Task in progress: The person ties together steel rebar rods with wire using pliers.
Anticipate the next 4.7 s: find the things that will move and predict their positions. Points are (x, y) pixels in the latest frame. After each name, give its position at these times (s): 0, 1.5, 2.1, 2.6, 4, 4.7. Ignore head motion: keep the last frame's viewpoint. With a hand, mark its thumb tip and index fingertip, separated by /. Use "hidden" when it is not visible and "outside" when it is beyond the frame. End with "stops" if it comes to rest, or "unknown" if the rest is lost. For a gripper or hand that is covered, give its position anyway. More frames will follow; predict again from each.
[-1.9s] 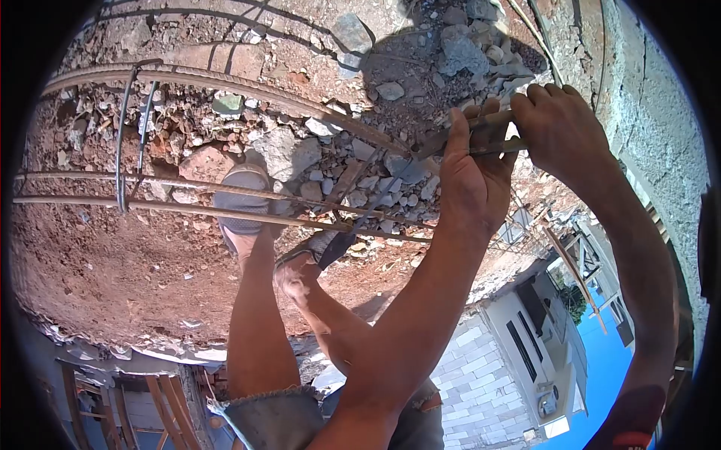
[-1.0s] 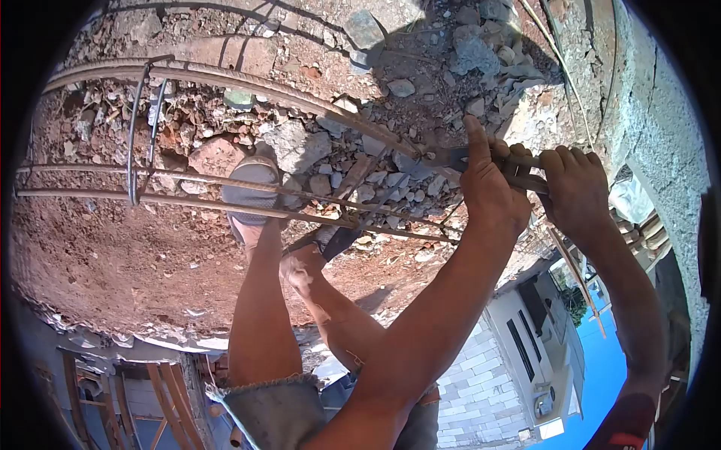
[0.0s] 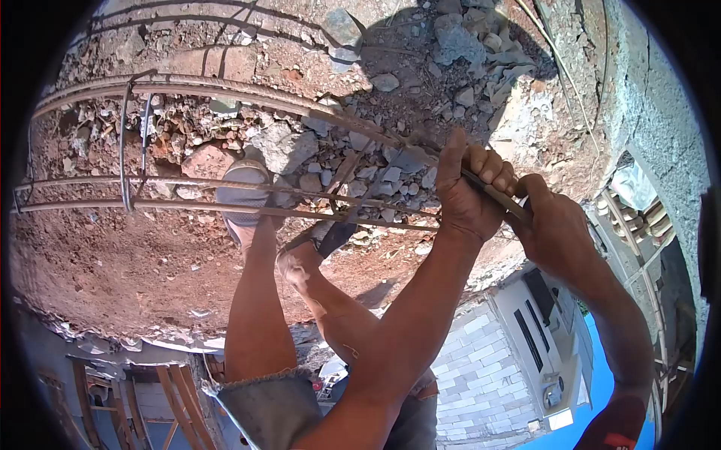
long-handled metal pliers: (487, 189) (340, 249) stops
short piece of thin tie wire: hidden hidden hidden (417, 263) (496, 297) (471, 311)
left hand: (442, 131)/(475, 164) (354, 253)/(336, 241) (399, 199)/(403, 190) (405, 256)/(411, 253) (504, 297)/(497, 293) (466, 317)/(468, 312)
right hand: (521, 210)/(527, 194) (423, 201)/(430, 185) (417, 208)/(420, 198) (426, 269)/(426, 265) (492, 301)/(496, 286) (475, 310)/(474, 309)

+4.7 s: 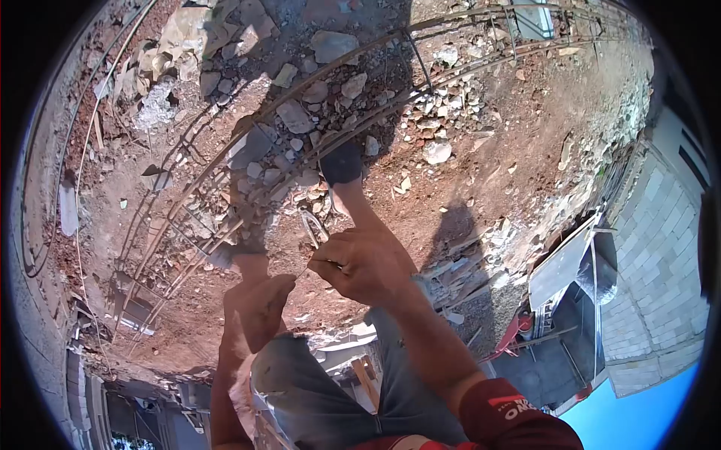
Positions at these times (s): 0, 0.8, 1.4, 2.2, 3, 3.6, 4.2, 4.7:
short piece of thin tie wire: (306, 270) (272, 131) (256, 116) (249, 114) (246, 113) (261, 110) (262, 138) (256, 132)
left hand: (287, 285)/(289, 277) (224, 142)/(217, 136) (242, 110)/(242, 118) (235, 103)/(240, 109) (239, 109)/(243, 95) (253, 134)/(252, 114) (256, 126)/(260, 125) (234, 117)/(236, 114)
right hand: (317, 264)/(318, 262) (331, 126)/(331, 123) (268, 124)/(271, 123) (273, 122)/(276, 119) (249, 111)/(249, 107) (275, 87)/(286, 82) (263, 154)/(272, 138) (254, 145)/(266, 150)

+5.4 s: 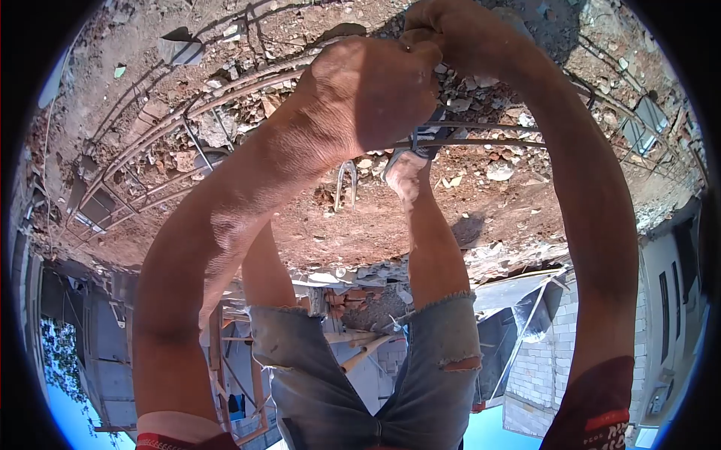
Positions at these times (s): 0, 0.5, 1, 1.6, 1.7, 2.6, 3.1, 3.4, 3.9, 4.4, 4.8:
long-handled metal pliers: (346, 183) (346, 183) (351, 170) (321, 228) (315, 239) (434, 247) (541, 38) (515, 24) (474, 3) (431, 9) (426, 4)
left hand: (401, 82)/(417, 71) (244, 152)/(254, 142) (223, 177)/(230, 155) (307, 210)/(277, 192) (298, 216)/(290, 194) (381, 273)/(391, 246) outside (480, 21)/(479, 25) (459, 9)/(474, 21) (381, 33)/(376, 14) (402, 68)/(367, 39)
right hand: (416, 37)/(428, 42) (461, 143)/(456, 156) (340, 175)/(364, 171) (315, 213)/(325, 214) (307, 233)/(317, 234) (533, 241)/(482, 201) unknown

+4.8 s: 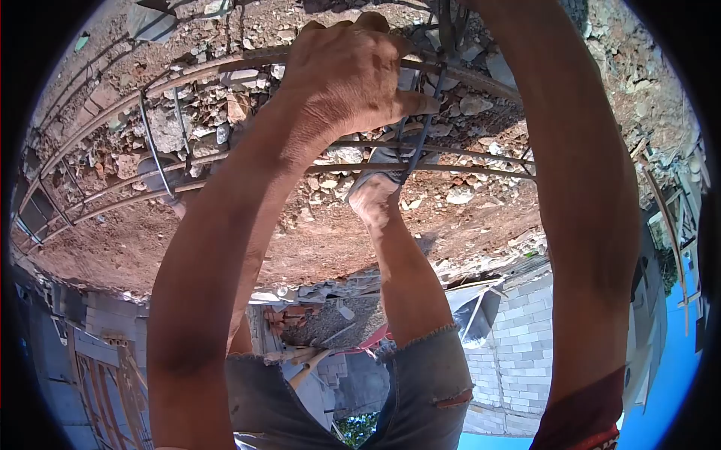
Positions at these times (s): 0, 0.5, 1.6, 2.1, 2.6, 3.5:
long-handled metal pliers: (451, 25) (452, 34) hidden hidden (494, 27) outside
left hand: (418, 90)/(383, 48) (415, 112)/(407, 71) (524, 25)/(510, 23) (500, 50)/(490, 47) (466, 58)/(462, 48) (537, 28)/outside
right hand: (433, 4)/(413, 5) (389, 162)/(379, 160) unknown

